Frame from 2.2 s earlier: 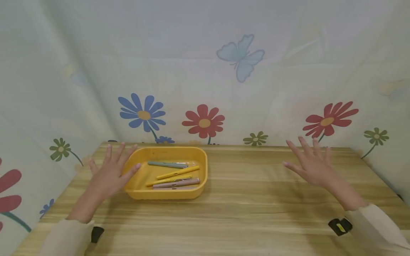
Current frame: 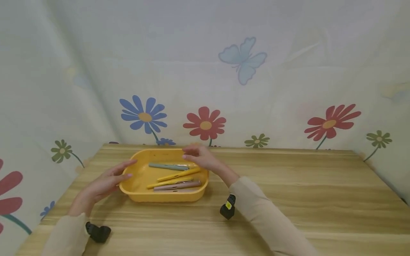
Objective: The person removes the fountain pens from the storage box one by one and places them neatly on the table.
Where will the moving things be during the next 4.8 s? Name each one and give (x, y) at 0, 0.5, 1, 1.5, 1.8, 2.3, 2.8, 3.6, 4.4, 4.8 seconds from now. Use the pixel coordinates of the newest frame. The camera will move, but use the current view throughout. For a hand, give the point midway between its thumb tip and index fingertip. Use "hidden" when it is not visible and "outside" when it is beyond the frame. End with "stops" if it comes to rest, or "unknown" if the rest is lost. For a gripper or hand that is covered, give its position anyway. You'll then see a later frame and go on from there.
blue-green fountain pen: (168, 166) (168, 166) (168, 166) (169, 167) (169, 166) (169, 162) (183, 155) (222, 152) (262, 151) (274, 155)
right hand: (180, 153) (172, 160) (177, 168) (178, 170) (177, 168) (179, 161) (195, 154) (232, 152) (271, 152) (281, 155)

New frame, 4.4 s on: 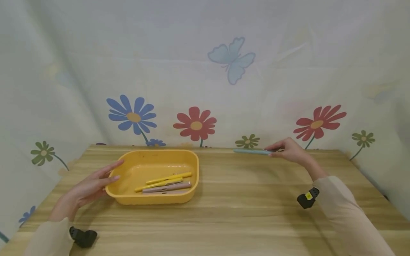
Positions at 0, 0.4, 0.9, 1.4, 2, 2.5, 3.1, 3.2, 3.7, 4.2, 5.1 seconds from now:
blue-green fountain pen: (252, 151) (264, 155) (273, 156) (271, 161) stops
right hand: (261, 152) (271, 155) (278, 155) (276, 159) (278, 162) (277, 161) (278, 155) (277, 154) (267, 150) (253, 149) (214, 154)

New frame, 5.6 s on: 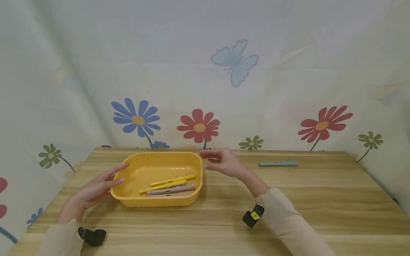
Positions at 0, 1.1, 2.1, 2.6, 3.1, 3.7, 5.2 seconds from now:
yellow fountain pen: (173, 181) (173, 181) (172, 180) (173, 179) (170, 179) (166, 174) (214, 163)
right hand: (198, 159) (175, 167) (183, 174) (182, 175) (182, 175) (176, 169) (222, 161)

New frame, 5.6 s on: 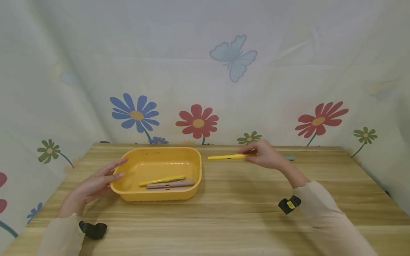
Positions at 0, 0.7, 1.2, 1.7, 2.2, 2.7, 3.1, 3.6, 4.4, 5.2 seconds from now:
yellow fountain pen: (229, 156) (259, 159) (272, 164) (280, 165) stops
right hand: (236, 155) (265, 159) (277, 162) (284, 164) (285, 166) (281, 166) (280, 166) (280, 166) (280, 162) (266, 151)

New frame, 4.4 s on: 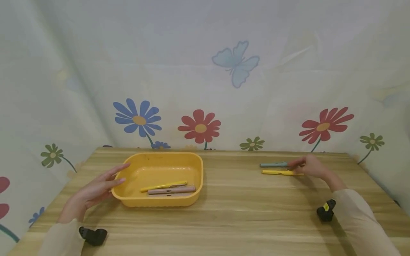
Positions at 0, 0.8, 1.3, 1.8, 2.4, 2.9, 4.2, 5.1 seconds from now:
right hand: (283, 167) (270, 156) (250, 154) (221, 154) (198, 160) (182, 165) (164, 183) (165, 179)

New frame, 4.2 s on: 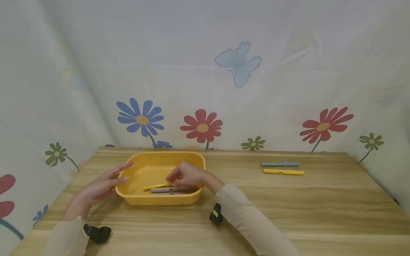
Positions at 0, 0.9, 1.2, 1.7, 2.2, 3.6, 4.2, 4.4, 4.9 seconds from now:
yellow fountain pen: (165, 186) (167, 182) (169, 181) (169, 181) (168, 182) (205, 161) (239, 159) (249, 160) (272, 165)
right hand: (167, 181) (168, 178) (169, 179) (177, 179) (174, 177) (211, 158) (245, 158) (254, 159) (276, 165)

